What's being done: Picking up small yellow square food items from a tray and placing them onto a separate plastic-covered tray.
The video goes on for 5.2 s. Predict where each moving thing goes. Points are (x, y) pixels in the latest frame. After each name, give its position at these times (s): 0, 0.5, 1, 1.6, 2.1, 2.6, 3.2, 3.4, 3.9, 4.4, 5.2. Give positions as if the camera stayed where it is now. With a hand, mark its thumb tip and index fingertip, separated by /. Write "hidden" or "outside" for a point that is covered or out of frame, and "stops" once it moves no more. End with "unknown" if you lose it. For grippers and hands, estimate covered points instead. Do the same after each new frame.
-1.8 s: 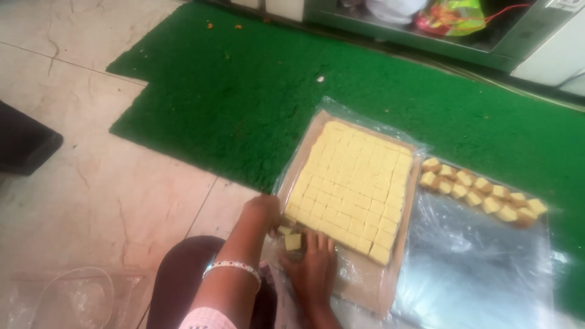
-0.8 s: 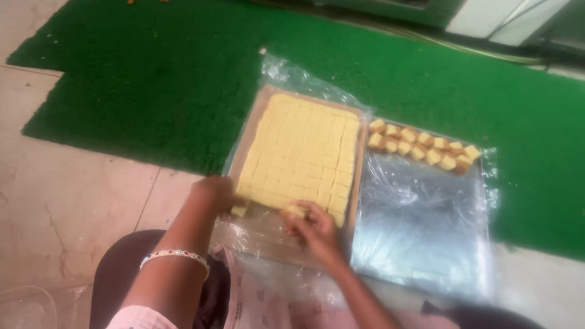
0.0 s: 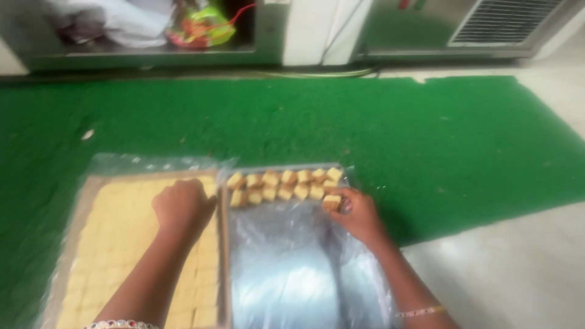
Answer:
yellow and brown sweet cube: (332, 202) (348, 194) (346, 195) (349, 193) (349, 192) (355, 195) stops
yellow and brown sweet cube: outside outside outside outside outside outside hidden hidden hidden hidden (216, 258)
left hand: (212, 196)/(197, 199) (323, 192)/(323, 169) (327, 205)/(335, 187) (323, 211)/(331, 185) (313, 215)/(312, 180) (256, 240)/(249, 203) (127, 322)/(99, 316) outside outside outside (204, 264)/(198, 249)
right hand: (327, 210)/(332, 191) (341, 196)/(351, 185) (338, 201)/(346, 181) (347, 198)/(350, 177) (342, 200)/(350, 178) (298, 207)/(297, 197) outside/(141, 321) outside outside outside (199, 284)/(192, 261)

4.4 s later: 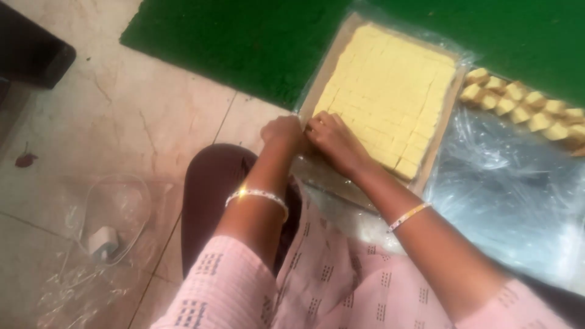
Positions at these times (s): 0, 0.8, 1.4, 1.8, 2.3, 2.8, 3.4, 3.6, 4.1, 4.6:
yellow and brown sweet cube: hidden (449, 112) (511, 138) (497, 137) (490, 111) (488, 102) (488, 99) stops
left hand: (306, 145)/(293, 131) (421, 114)/(415, 101) (479, 110)/(477, 105) (463, 120)/(472, 103) (459, 121)/(477, 87) (452, 121)/(475, 84) (452, 117)/(475, 86) (452, 118)/(478, 87) (458, 124)/(476, 83) (453, 121)/(470, 89)
right hand: (315, 139)/(309, 136) (437, 121)/(446, 97) (502, 133)/(512, 125) (492, 148)/(499, 117) (487, 111)/(498, 102) (487, 110)/(496, 95) (486, 107)/(508, 94) (485, 108)/(501, 98) (487, 112)/(503, 105) (486, 114)/(502, 96)

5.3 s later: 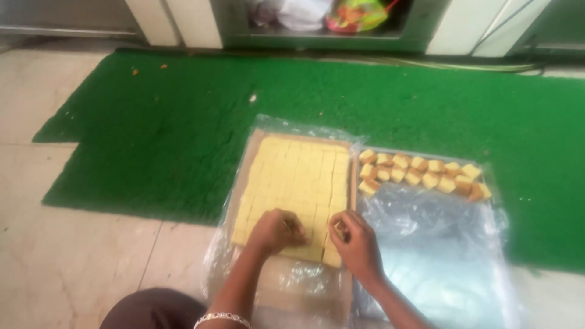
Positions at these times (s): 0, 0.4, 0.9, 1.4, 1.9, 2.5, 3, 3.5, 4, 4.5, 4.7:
yellow and brown sweet cube: (332, 259) (329, 254) (333, 261) (333, 263) (329, 269) (334, 269) (335, 255) (363, 238) (406, 211) (414, 191) (405, 185)
left hand: (307, 242)/(298, 234) (317, 269)/(314, 246) (325, 263)/(330, 257) (322, 266)/(329, 254) (320, 268)/(329, 254) (320, 278)/(325, 264) (332, 272)/(331, 248) (359, 249)/(365, 230) (381, 220)/(394, 189) (378, 199)/(381, 168) (373, 192)/(378, 166)
right hand: (332, 229)/(334, 226) (327, 274)/(327, 254) (333, 271)/(330, 255) (332, 271)/(336, 258) (331, 282)/(336, 261) (333, 284)/(340, 260) (335, 264)/(339, 249) (357, 249)/(364, 227) (402, 224)/(405, 206) (414, 196)/(423, 176) (404, 191)/(409, 173)

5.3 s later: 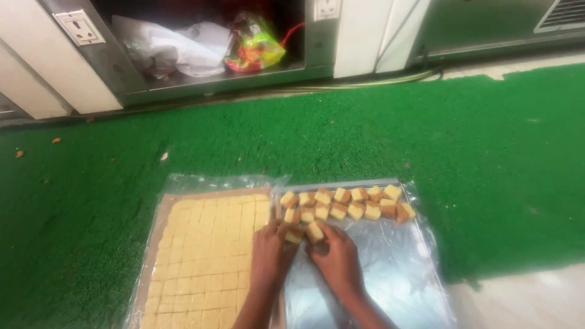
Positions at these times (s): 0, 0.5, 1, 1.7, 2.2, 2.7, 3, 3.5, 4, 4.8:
left hand: (294, 247)/(292, 227) (296, 248)/(291, 229) (294, 250)/(287, 226) (264, 302)/(251, 282) outside outside outside outside outside outside
right hand: (308, 246)/(319, 220) (312, 245)/(317, 221) (309, 246)/(317, 227) (305, 270)/(311, 259) outside outside outside outside outside outside

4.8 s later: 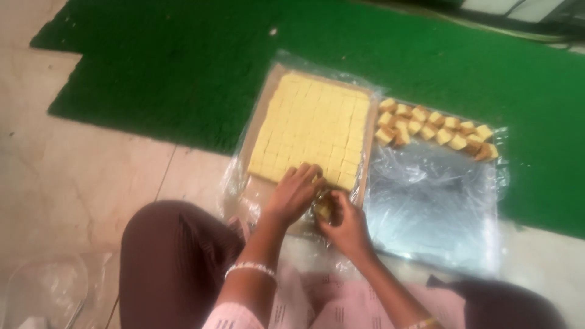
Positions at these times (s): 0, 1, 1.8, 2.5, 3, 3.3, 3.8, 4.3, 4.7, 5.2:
yellow and brown sweet cube: (324, 209) (412, 158) (425, 134) (419, 134) stops
left hand: (315, 192)/(323, 186) (384, 153)/(384, 148) (396, 153)/(393, 146) (403, 141)/(404, 124) (402, 139)/(404, 124) (402, 138)/(406, 121) (402, 132)/(405, 119) (404, 136)/(407, 119) (400, 146)/(406, 116) (400, 143)/(404, 113)
right hand: (319, 219)/(327, 197) (407, 162)/(414, 149) (421, 138)/(432, 127) (420, 139)/(425, 126) (415, 140)/(425, 133) (414, 145)/(430, 126) (416, 146)/(422, 128) stops

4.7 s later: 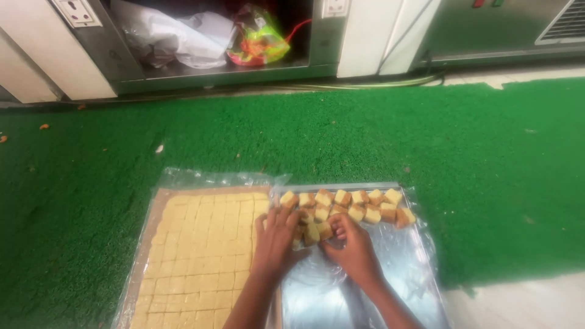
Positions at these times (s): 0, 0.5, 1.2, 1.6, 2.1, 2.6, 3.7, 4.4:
left hand: (308, 253)/(301, 219) (305, 251)/(297, 217) (306, 249)/(298, 229) (306, 247)/(298, 229) (306, 244)/(298, 228) (315, 251)/(297, 225) (290, 249)/(288, 225) (297, 253)/(279, 230)
right hand: (321, 243)/(327, 227) (322, 243)/(329, 226) (329, 236)/(334, 222) (333, 235)/(333, 219) (326, 238)/(332, 223) (316, 254)/(324, 231) (306, 250)/(312, 229) (311, 250)/(314, 228)

